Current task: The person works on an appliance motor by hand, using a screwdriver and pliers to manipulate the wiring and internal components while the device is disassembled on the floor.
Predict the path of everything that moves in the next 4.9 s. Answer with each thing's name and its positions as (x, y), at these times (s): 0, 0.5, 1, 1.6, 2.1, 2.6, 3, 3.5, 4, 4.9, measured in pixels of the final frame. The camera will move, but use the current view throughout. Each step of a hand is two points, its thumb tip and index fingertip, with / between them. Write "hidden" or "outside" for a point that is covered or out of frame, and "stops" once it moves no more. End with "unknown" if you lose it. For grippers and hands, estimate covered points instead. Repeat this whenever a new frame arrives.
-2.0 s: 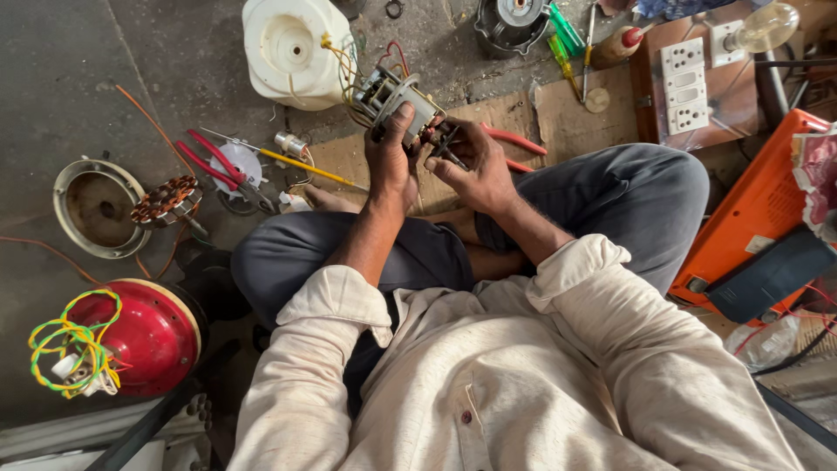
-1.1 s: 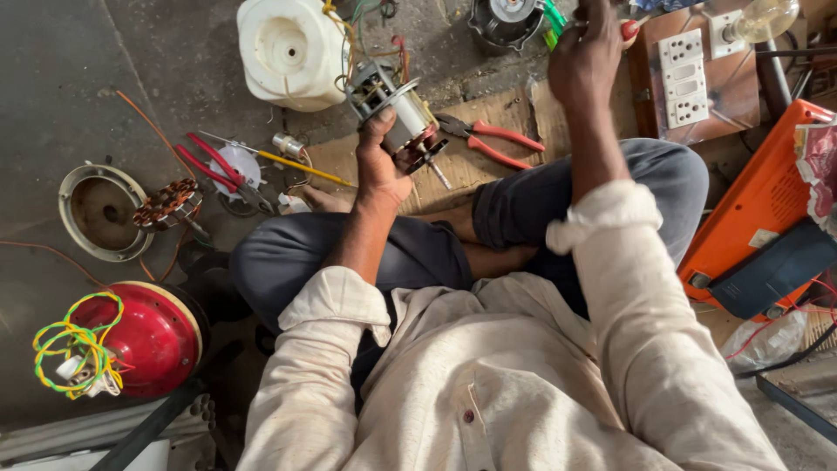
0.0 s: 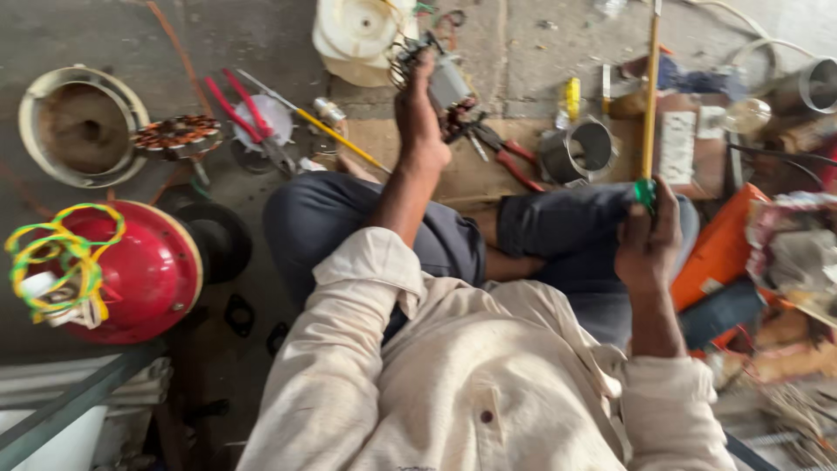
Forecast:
electric motor with wires: (442, 81) (436, 82) (436, 86) (435, 85) (434, 84) (430, 87) (428, 93) (434, 85) (510, 135) (437, 99)
long green-handled screwdriver: (649, 124) (514, 209) (511, 214) (507, 217) (505, 217) (500, 217) (494, 221) (587, 184) (559, 152) (534, 137)
left hand: (422, 55)/(442, 68) (418, 58)/(431, 64) (418, 62)/(429, 64) (416, 59)/(432, 73) (417, 60)/(432, 72) (414, 63)/(435, 75) (410, 66)/(431, 70) (396, 69)/(438, 68) (474, 139)/(510, 84) (373, 89)/(431, 61)
right hand: (638, 205)/(651, 179) (564, 289)/(559, 254) (560, 287)/(557, 257) (556, 297)/(550, 265) (555, 293)/(549, 265) (544, 294)/(539, 262) (543, 291)/(529, 276) (544, 268)/(559, 245) (513, 209)/(503, 194) (484, 212)/(519, 165)

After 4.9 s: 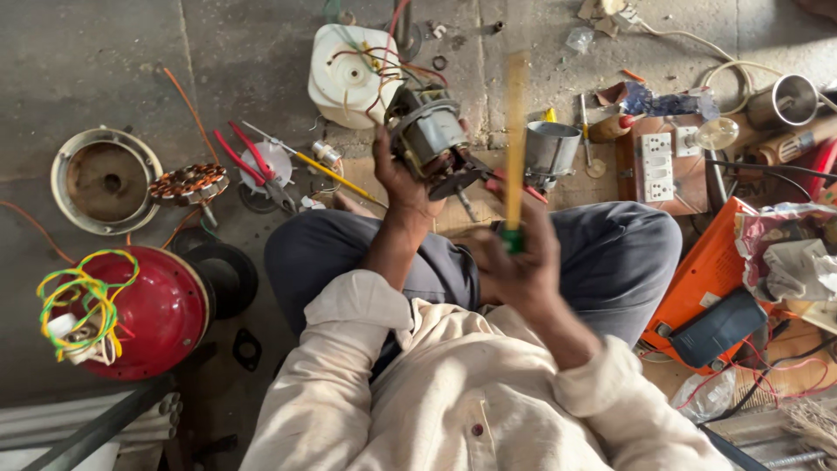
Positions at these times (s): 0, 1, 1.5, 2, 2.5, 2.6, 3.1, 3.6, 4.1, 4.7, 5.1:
electric motor with wires: (430, 135) (428, 121) (428, 122) (429, 125) (431, 126) (428, 122) (409, 118) (411, 120) (421, 124) (413, 119) (407, 126)
long green-handled screwdriver: (515, 164) (537, 219) (540, 220) (541, 220) (535, 226) (532, 222) (495, 158) (487, 86) stops
left hand: (371, 129)/(423, 102) (382, 109)/(414, 90) (384, 107)/(417, 90) (391, 108)/(417, 97) (398, 105)/(409, 95) (394, 107)/(412, 95) (363, 100)/(397, 90) (362, 110)/(400, 97) (373, 107)/(409, 99) (371, 105)/(404, 97) (371, 114)/(400, 99)
right hand: (479, 236)/(508, 191) (586, 306)/(575, 272) (587, 301)/(581, 261) (582, 302)/(573, 261) (561, 300)/(561, 260) (569, 304)/(570, 269) (491, 198)/(494, 188) (634, 272)/(664, 248) (655, 308)/(681, 289) (719, 308)/(746, 298) (806, 267)/(836, 264)

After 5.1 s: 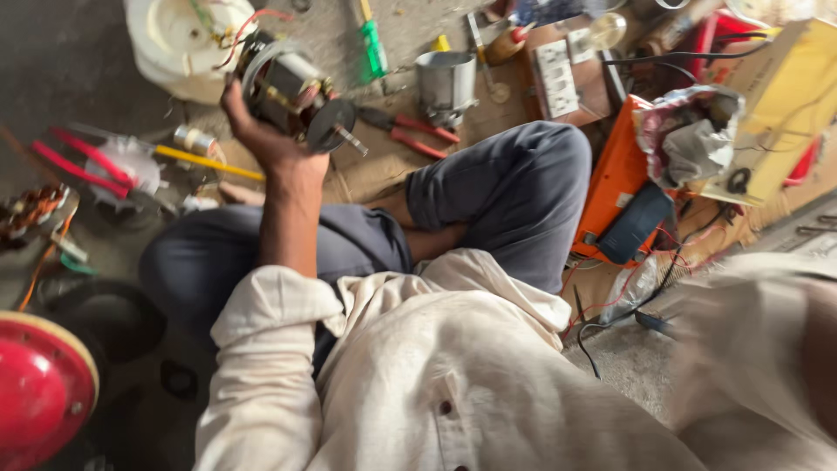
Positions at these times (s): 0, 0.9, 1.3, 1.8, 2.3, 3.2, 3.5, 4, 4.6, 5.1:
electric motor with wires: (285, 89) (297, 67) (301, 85) (310, 89) (324, 92) (327, 91) (326, 92) (331, 90) (333, 93) (345, 90)
steel cup of small parts: outside outside outside (432, 10) stops
left hand: (233, 82)/(266, 55) (232, 60)/(266, 22) (242, 81)/(277, 54) (249, 82)/(288, 58) (272, 80)/(297, 64) (269, 80)/(304, 65) (266, 77)/(303, 64) (275, 73)/(309, 61) (280, 76)/(309, 63) (295, 77)/(324, 66)
right hand: (718, 173)/(743, 164) outside outside (444, 29)/(444, 24) (440, 22)/(432, 15) (437, 38)/(429, 21) (437, 35)/(429, 21) (488, 4)/outside (403, 162)/(398, 141) (391, 150)/(388, 132)

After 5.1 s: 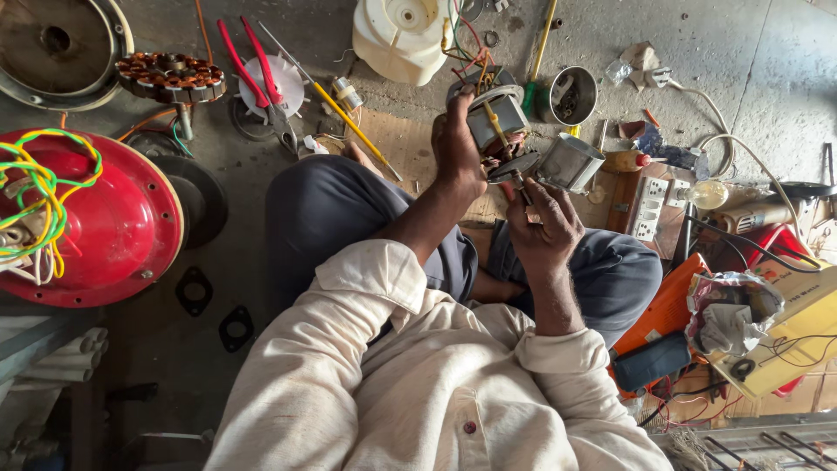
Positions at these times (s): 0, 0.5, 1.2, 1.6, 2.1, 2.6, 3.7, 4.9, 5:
electric motor with wires: (494, 120) (489, 118) (474, 108) (473, 102) (484, 98) (475, 99) (483, 92) (479, 86) (478, 85)
steel cup of small parts: (570, 96) (570, 96) (570, 96) (583, 69) (675, 85) (672, 92) stops
oil bottle with red cap: (624, 162) (624, 162) (624, 162) (624, 162) (624, 162) (624, 162) (666, 122) (581, 143) (581, 143)
left hand: (463, 88)/(485, 91) (461, 90)/(477, 95) (433, 80)/(471, 79) (433, 75)/(468, 72) (447, 63)/(472, 62) (444, 66)/(471, 69) (465, 70)/(447, 77) (476, 68)/(455, 71) (476, 68)/(454, 72)
right hand: (516, 192)/(527, 177) (516, 180)/(540, 160) (602, 114)/(602, 106) (579, 99)/(586, 88) (638, 93)/(653, 96) (620, 166)/(624, 162) (645, 126)/(666, 113) (591, 164)/(575, 136) (592, 166)/(573, 137)

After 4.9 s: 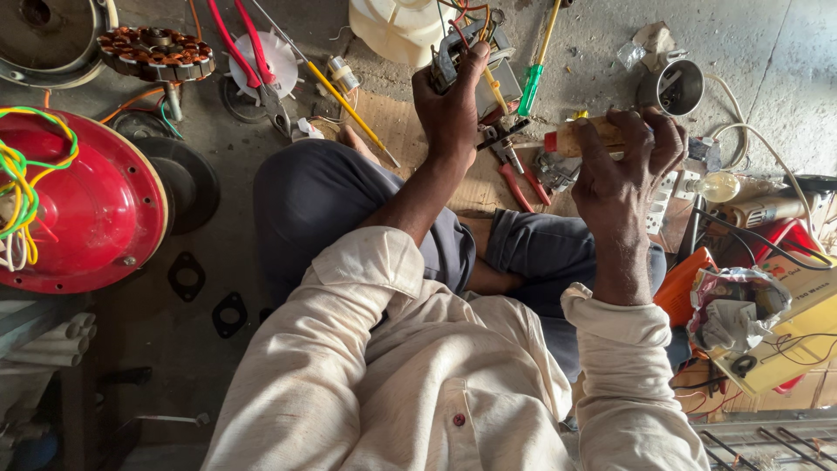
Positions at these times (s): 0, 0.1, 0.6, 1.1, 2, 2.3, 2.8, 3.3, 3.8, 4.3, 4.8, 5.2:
electric motor with wires: (479, 72) (478, 72) (479, 73) (478, 73) (485, 75) (486, 77) (482, 75) (478, 75) (463, 65) (446, 45) (437, 44) (437, 44)
grey metal motor housing: (557, 167) (557, 167) (557, 167) (557, 167) (557, 167) (557, 167) (557, 167) (563, 151) (509, 146) (507, 58) stops
oil bottle with red cap: (585, 137) (584, 137) (584, 135) (582, 135) (582, 143) (581, 151) (626, 167) (588, 165) (564, 124) (554, 64) (570, 76) (564, 74)
left hand: (477, 53)/(454, 55) (477, 52)/(453, 56) (478, 53)/(454, 57) (478, 51)/(454, 57) (475, 52)/(454, 57) (471, 54)/(454, 53) (465, 52)/(447, 55) (463, 50)/(445, 57) (439, 32)/(445, 37) (399, 13)/(431, 8) (385, 9)/outside (389, 14)/(413, 2)
right hand: (593, 160)/(579, 130) (595, 162)/(577, 130) (595, 163)/(577, 130) (595, 160)/(576, 131) (577, 153)/(580, 132) (573, 171)/(577, 134) (609, 190)/(630, 155) (581, 180)/(592, 138) (570, 115)/(553, 112) (551, 61)/(543, 59) (556, 99)/(572, 68) (552, 94)/(561, 67)

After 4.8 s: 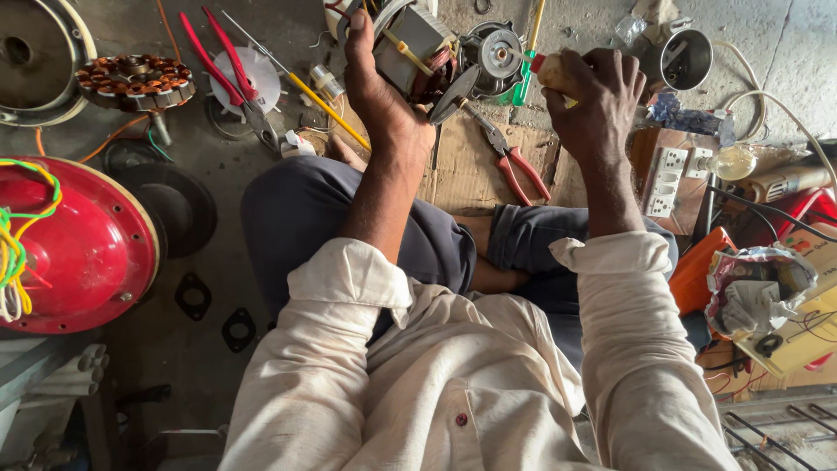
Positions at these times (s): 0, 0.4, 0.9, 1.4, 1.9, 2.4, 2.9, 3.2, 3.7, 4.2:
electric motor with wires: (416, 52) (416, 52) (417, 54) (418, 53) (416, 54) (417, 56) (419, 49) (432, 50) (462, 62) (469, 75)
grey metal motor housing: (494, 58) (494, 58) (494, 58) (494, 58) (494, 58) (494, 58) (494, 58) (494, 58) (579, 130) (514, 161)
oil bottle with red cap: (562, 72) (554, 70) (553, 73) (554, 72) (553, 74) (581, 68) (618, 67) (614, 77) stops
left hand: (357, 24)/(383, 7) (361, 29)/(389, 10) (363, 28)/(389, 9) (365, 29)/(389, 9) (364, 28)/(389, 10) (362, 29)/(387, 9) (360, 23)/(402, 9) (367, 33)/(417, 15) (397, 50)/(436, 32) (415, 54)/(463, 43)
right hand: (552, 92)/(567, 59) (549, 87)/(555, 58) (547, 92)/(554, 60) (551, 94)/(557, 61) (551, 96)/(557, 64) (567, 78)/(589, 49) (608, 81)/(651, 49) (506, 78)/(547, 21) (566, 160)/(627, 119) (477, 207)/(570, 145)

